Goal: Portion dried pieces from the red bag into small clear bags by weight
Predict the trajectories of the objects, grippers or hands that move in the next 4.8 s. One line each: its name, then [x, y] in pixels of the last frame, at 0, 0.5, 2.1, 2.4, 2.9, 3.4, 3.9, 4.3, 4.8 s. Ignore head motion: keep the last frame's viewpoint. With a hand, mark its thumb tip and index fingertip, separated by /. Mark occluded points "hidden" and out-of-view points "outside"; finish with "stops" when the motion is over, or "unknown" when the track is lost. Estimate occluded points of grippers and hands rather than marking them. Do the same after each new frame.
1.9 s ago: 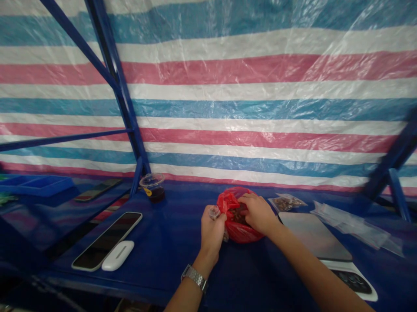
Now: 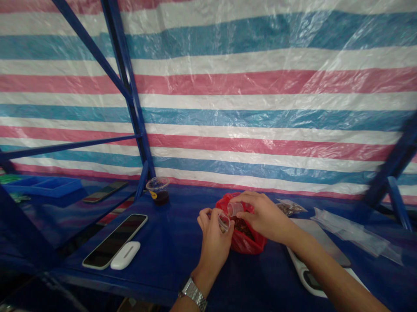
small clear zip bag of dried pieces: [224, 224] [222, 221] hidden [317, 242] [317, 242] [317, 242] [314, 240] [274, 223] [250, 219]
small clear scoop cup: [235, 209] [242, 225] hidden hidden [243, 224] [243, 224] [243, 224] [243, 224] hidden
left hand: [227, 220]/[226, 218] [226, 222]/[220, 210] [261, 238]/[255, 215] [263, 239]/[259, 221] [264, 241]/[270, 239] [263, 242]/[270, 240] [276, 248]/[286, 249] [264, 224]/[260, 220] [247, 208]/[254, 221]
right hand: [239, 211]/[228, 206] [240, 220]/[233, 212] unknown

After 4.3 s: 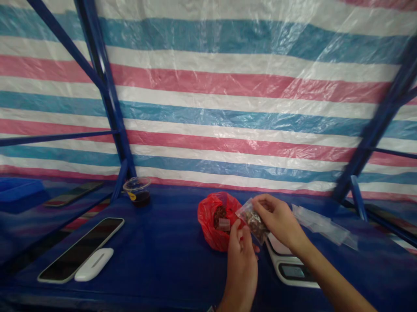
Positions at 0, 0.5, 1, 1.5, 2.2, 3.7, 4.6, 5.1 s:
small clear zip bag of dried pieces: [253, 221] [232, 218] [230, 215] [232, 216] [276, 219] [283, 233] [267, 219] [233, 214]
left hand: [244, 222]/[241, 219] [228, 207]/[235, 220] [229, 213]/[238, 220] [228, 212]/[230, 211] [232, 218]/[231, 203] [237, 224]/[242, 220] [249, 223]/[244, 218] [232, 212]/[237, 215]
right hand: [252, 201]/[250, 205] [228, 201]/[225, 206] [227, 199]/[224, 204] [229, 200]/[228, 203] [281, 204]/[281, 211] [298, 216]/[291, 216] [270, 201]/[266, 204] [229, 199]/[226, 203]

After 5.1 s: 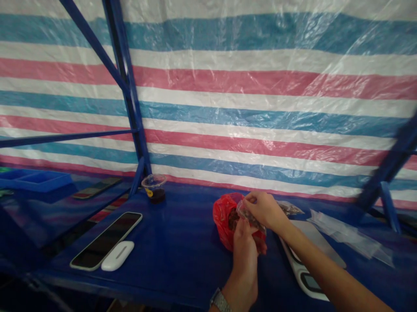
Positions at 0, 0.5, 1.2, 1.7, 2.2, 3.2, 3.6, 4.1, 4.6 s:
small clear zip bag of dried pieces: [250, 216] [250, 216] [251, 211] [257, 214] [261, 219] [309, 245] stops
left hand: [250, 214]/[253, 217] [250, 216]/[253, 217] [217, 216]/[216, 216] [228, 214]/[231, 208] [241, 215]/[241, 208] [273, 229]/[279, 231] [265, 232]/[271, 236] [270, 239]/[276, 239] [270, 238]/[276, 239]
right hand: [245, 200]/[242, 204] [245, 200]/[242, 205] [258, 195]/[258, 201] [265, 197]/[264, 203] [273, 201]/[269, 208] [322, 225]/[315, 228] [335, 228]/[323, 227] [333, 228]/[320, 227] [322, 226]/[314, 230]

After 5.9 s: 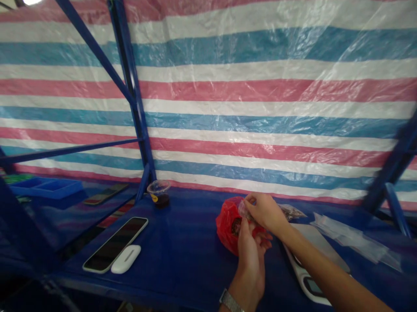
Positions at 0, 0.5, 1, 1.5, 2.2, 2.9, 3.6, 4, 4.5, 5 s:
small clear zip bag of dried pieces: [250, 215] [249, 217] [252, 218] [277, 222] [312, 247] [312, 247] [304, 239] [235, 229] [220, 227] [218, 225]
left hand: [248, 209]/[258, 218] [248, 214]/[258, 219] [248, 217]/[248, 214] [262, 225]/[257, 210] [291, 280]/[315, 287] [281, 263]/[301, 277] [282, 246]/[279, 234] [247, 225]/[241, 220] [224, 238]/[225, 230] [228, 231]/[226, 221]
right hand: [247, 201]/[243, 205] [247, 205]/[243, 210] [250, 203]/[248, 209] [291, 213]/[288, 218] [330, 224]/[324, 227] [329, 224]/[322, 228] [304, 218]/[300, 227] [247, 224]/[241, 229] [250, 230]/[238, 228] [246, 234]/[236, 229]

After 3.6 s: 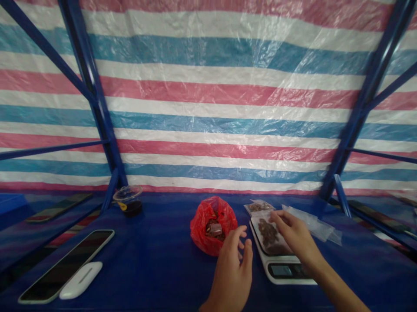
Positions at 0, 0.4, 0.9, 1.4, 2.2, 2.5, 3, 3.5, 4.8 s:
small clear zip bag of dried pieces: [268, 231] [207, 230] [195, 230] [192, 228] [208, 232] [207, 232] [200, 226] [236, 220] [276, 234]
left hand: [248, 240]/[248, 229] [218, 224]/[213, 220] [198, 240]/[199, 232] [202, 232]/[200, 223] [211, 229]/[212, 222] [210, 228]/[211, 221] [206, 224]/[199, 216] [239, 241]/[218, 208] [226, 231]/[230, 220]
right hand: [268, 212]/[266, 220] [217, 223]/[212, 229] [223, 229]/[213, 228] [220, 233]/[210, 230] [219, 227]/[200, 219] [218, 225]/[201, 220] [214, 224]/[210, 219] [246, 206]/[245, 212] [291, 212]/[285, 216]

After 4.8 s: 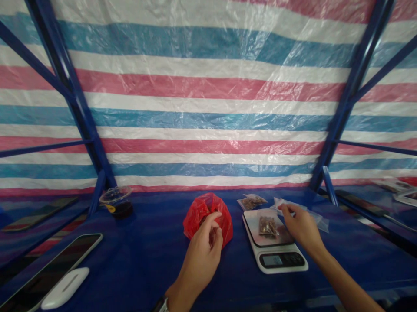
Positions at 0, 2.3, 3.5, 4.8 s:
small clear zip bag of dried pieces: [268, 226] [216, 214] [268, 227] [267, 228]
right hand: [282, 205]/[277, 209] [218, 204]/[217, 206] [275, 210]/[273, 215] [280, 208]/[278, 211]

